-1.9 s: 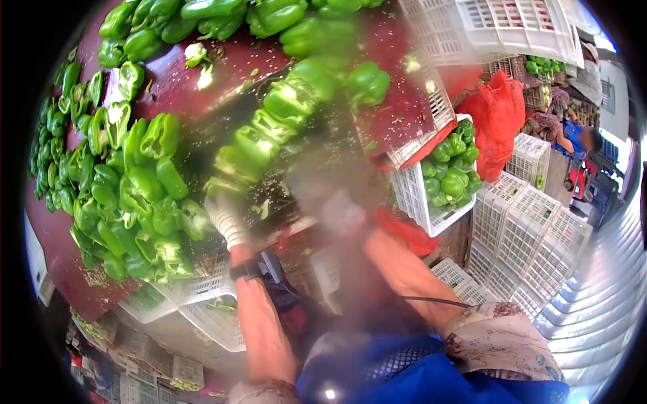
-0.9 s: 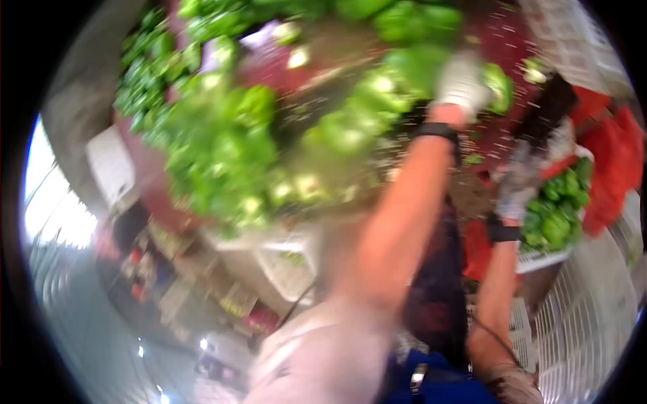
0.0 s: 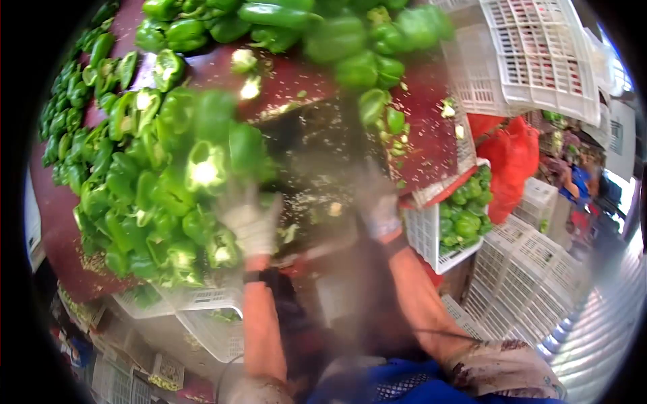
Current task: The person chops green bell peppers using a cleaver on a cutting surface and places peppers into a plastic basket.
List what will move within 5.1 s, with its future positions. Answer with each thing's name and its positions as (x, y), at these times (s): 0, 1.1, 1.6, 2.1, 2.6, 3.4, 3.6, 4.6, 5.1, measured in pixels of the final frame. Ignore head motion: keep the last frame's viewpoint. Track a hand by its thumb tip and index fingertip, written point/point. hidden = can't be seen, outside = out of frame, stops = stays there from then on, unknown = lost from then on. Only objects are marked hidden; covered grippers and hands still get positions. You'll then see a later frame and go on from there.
cleaver: (354, 136) (386, 139) (394, 154) (366, 172) (357, 172) hidden hidden (343, 152) (383, 142)
green bell pepper: (356, 71) (383, 63) (344, 135) (329, 163) (325, 161) (212, 198) hidden hidden hidden
dark green bell pepper: hidden hidden hidden hidden hidden hidden hidden (262, 14) (327, 142)
left hand: (279, 197)/(252, 169) (386, 66)/(350, 47) (357, 162)/(339, 109) (330, 194)/(298, 166) (310, 177)/(291, 163) (193, 219)/(162, 213) (178, 164)/(152, 148) outside (347, 147)/(313, 124)
right hand: (362, 178)/(362, 167) (387, 187)/(386, 179) (393, 204)/(394, 194) (371, 212)/(363, 199) (370, 211)/(369, 200) (275, 251)/(271, 238) (279, 215)/(271, 198) (366, 189)/(367, 187) (394, 185)/(396, 180)

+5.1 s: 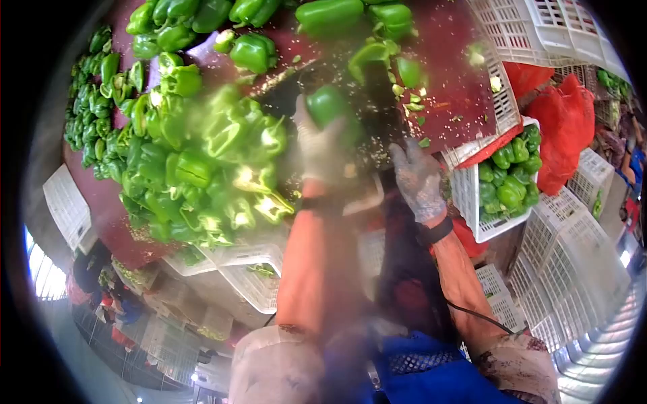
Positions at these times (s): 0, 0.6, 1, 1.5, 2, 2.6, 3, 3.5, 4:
cleaver: (382, 106) (339, 124) (337, 142) (376, 108) (367, 91) (358, 74) (367, 92) (372, 122) (390, 121)
dark green bell pepper: (332, 109) (330, 116) (331, 129) (341, 123) (210, 141) hidden hidden hidden hidden
large green bell pepper: hidden hidden hidden hidden hidden outside (337, 110) (363, 106) (358, 98)
left hand: (341, 115)/(308, 96) (315, 133)/(303, 123) (320, 134)/(303, 119) (317, 142)/(301, 122) (159, 183)/(144, 175) outside (330, 106)/(313, 98) (344, 122)/(334, 114) (339, 112)/(339, 108)
right hand: (395, 151)/(400, 146) (351, 158)/(350, 149) (348, 178)/(349, 167) (382, 159)/(388, 150) (243, 191)/(233, 178) (357, 122)/(363, 111) (374, 141)/(378, 137) (386, 159)/(389, 153) (403, 160)/(408, 154)

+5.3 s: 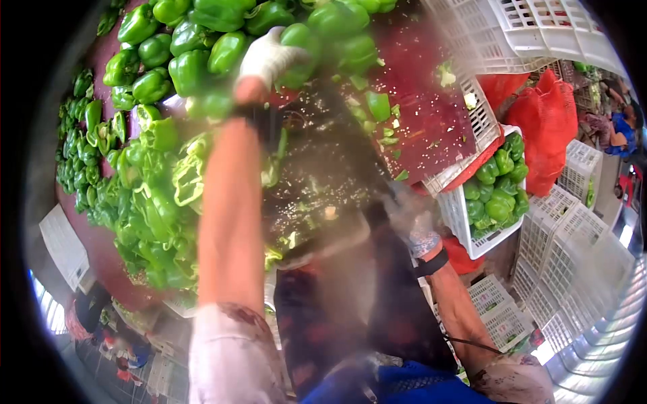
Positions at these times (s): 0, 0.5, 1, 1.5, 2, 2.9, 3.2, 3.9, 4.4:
cleaver: (356, 141) (353, 136) (338, 153) (310, 189) (327, 140) (421, 48) (416, 33) (385, 69) (323, 129)
green bell pepper: (298, 53) (327, 148) (313, 158) (249, 215) hidden hidden hidden hidden hidden
small green bell pepper: (356, 53) (356, 53) (356, 53) (356, 53) (356, 53) outside (375, 23) (354, 38) (257, 105)
left hand: (316, 52)/(295, 34) (311, 145)/(302, 145) (275, 176)/(280, 172) (226, 238)/(209, 226) (185, 187)/(170, 175) (349, 2)/outside (356, 28)/(346, 13) (339, 21)/(318, 38) (283, 137)/(254, 125)
right hand: (391, 203)/(384, 188) (376, 190)/(373, 182) (352, 206)/(347, 193) (321, 241)/(315, 231) (334, 191)/(327, 179) (433, 95)/(434, 92) (425, 80)/(425, 73) (407, 107)/(403, 96) (356, 188)/(350, 175)

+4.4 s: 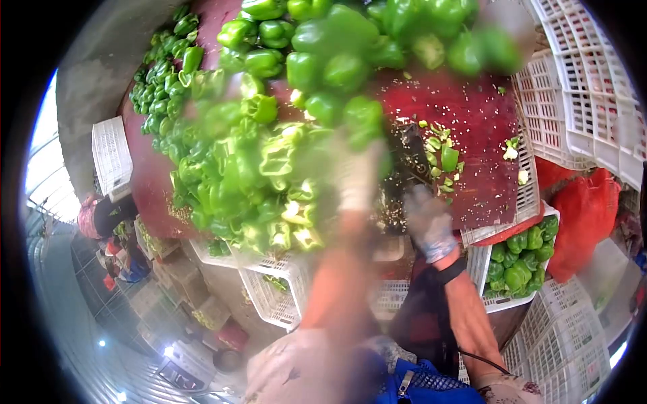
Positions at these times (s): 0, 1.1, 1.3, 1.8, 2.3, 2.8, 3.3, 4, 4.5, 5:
cleaver: (406, 157) (430, 139) (400, 149) (416, 150) (427, 134) (399, 117) (357, 136) (413, 118) (460, 122) (446, 128)
small green bell pepper: (364, 119) (404, 139) (406, 144) hidden hidden hidden hidden hidden hidden hidden
green bell pepper: (345, 71) (345, 71) (345, 71) (345, 71) (398, 103) (392, 108) (364, 158) (378, 166) hidden hidden
large green bell pepper: hidden hidden hidden hidden (351, 38) (351, 38) (351, 38) (347, 75) (431, 119) (438, 120)
left hand: (374, 150)/(356, 133) (388, 126)/(384, 128) (382, 138)/(380, 139) (344, 100)/(325, 84) (395, 95)/(379, 87) (377, 100)/(371, 91) (351, 167)/(339, 162) (351, 84)/(330, 64) (432, 126)/(414, 101) (425, 123)/(411, 102)
right hand: (415, 208)/(413, 198) (433, 183)/(433, 177) (414, 182)/(413, 177) (421, 185)/(420, 181) (428, 169)/(438, 167) (407, 150)/(408, 147) (375, 177)/(376, 169) (413, 159)/(418, 155) (457, 161)/(459, 156) (448, 155)/(446, 152)

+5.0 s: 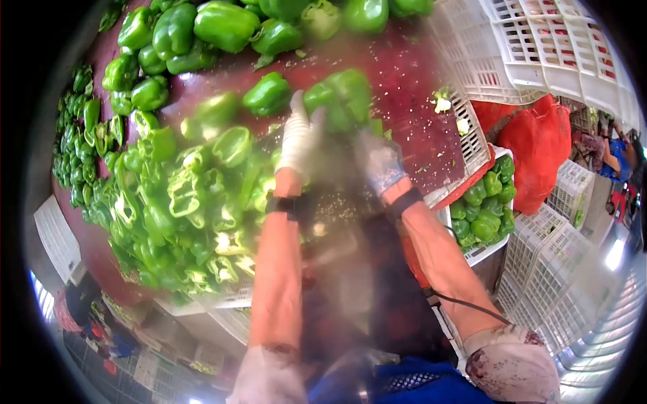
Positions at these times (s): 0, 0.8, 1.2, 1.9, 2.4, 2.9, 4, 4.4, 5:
cleaver: (349, 106) (299, 146) (315, 129) (344, 102) (389, 89) (380, 93) (373, 75) (376, 75) (381, 96)
large green bell pepper: (339, 99) (208, 163) hidden hidden hidden hidden hidden hidden hidden
dark green bell pepper: hidden hidden (149, 63) (218, 87) (358, 104) (324, 117) hidden hidden hidden
small green bell pepper: (277, 37) (277, 37) (277, 37) (277, 37) (277, 37) (277, 37) (291, 29) (358, 106) (368, 81)
left hand: (321, 108)/(299, 89) (209, 190)/(188, 176) (132, 241)/(116, 241) (237, 86)/(203, 73) (342, 100)/(335, 92) (332, 112)/(317, 112) (291, 26)/(263, 26) (330, 81)/(326, 82) (379, 85)/(350, 83)
right hand: (360, 136)/(357, 133) (294, 206)/(288, 194) (220, 241)/(215, 227) (362, 158)/(362, 153) (398, 143)/(398, 133) (386, 161)/(386, 142) (387, 123)/(394, 119) stops

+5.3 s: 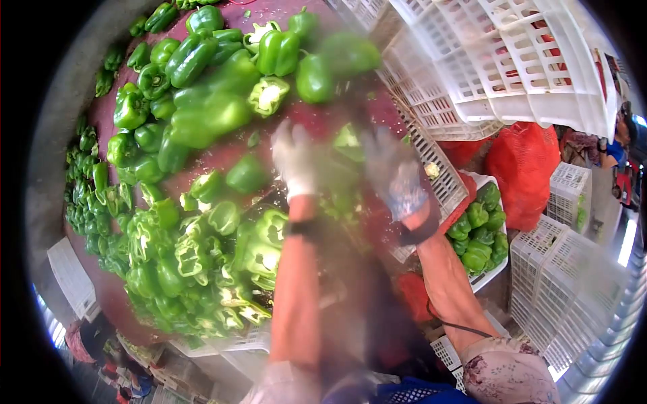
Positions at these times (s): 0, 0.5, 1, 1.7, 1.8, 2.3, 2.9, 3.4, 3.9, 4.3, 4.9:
cleaver: (356, 109) (327, 96) (365, 67) (397, 53) (394, 67) (436, 119) (307, 40) (278, 140) (268, 152) (275, 137) (237, 116)
glossy green bell pepper: (315, 78) (320, 74) (316, 80) (305, 117) (305, 117) (305, 117) hidden hidden hidden hidden hidden
small green bell pepper: (303, 25) (303, 25) (303, 25) (303, 25) (303, 25) (303, 25) (292, 42) (270, 156) (260, 180) (260, 180) hidden
bright green bell pepper: hidden hidden hidden hidden hidden hidden hidden (198, 172) (210, 207) (209, 171) (225, 180)
left hand: (300, 123)/(290, 120) (316, 69)/(290, 74) (315, 71)/(290, 74) (292, 136)/(267, 125) (322, 110)/(301, 90) (392, 73)/(392, 59) (299, 63)/(265, 41) (265, 191)/(242, 154) (212, 217)/(191, 199) (213, 171)/(191, 170) (221, 180)/(207, 179)
right hand: (372, 150)/(368, 138) (335, 132)/(338, 128) (373, 96)/(368, 86) (407, 80)/(413, 79) (409, 100)/(413, 98) (439, 169)/(438, 158) (316, 48)/(316, 47) (305, 159)/(307, 154) (287, 186)/(293, 181) (289, 175)/(292, 172) (248, 149)/(251, 145)

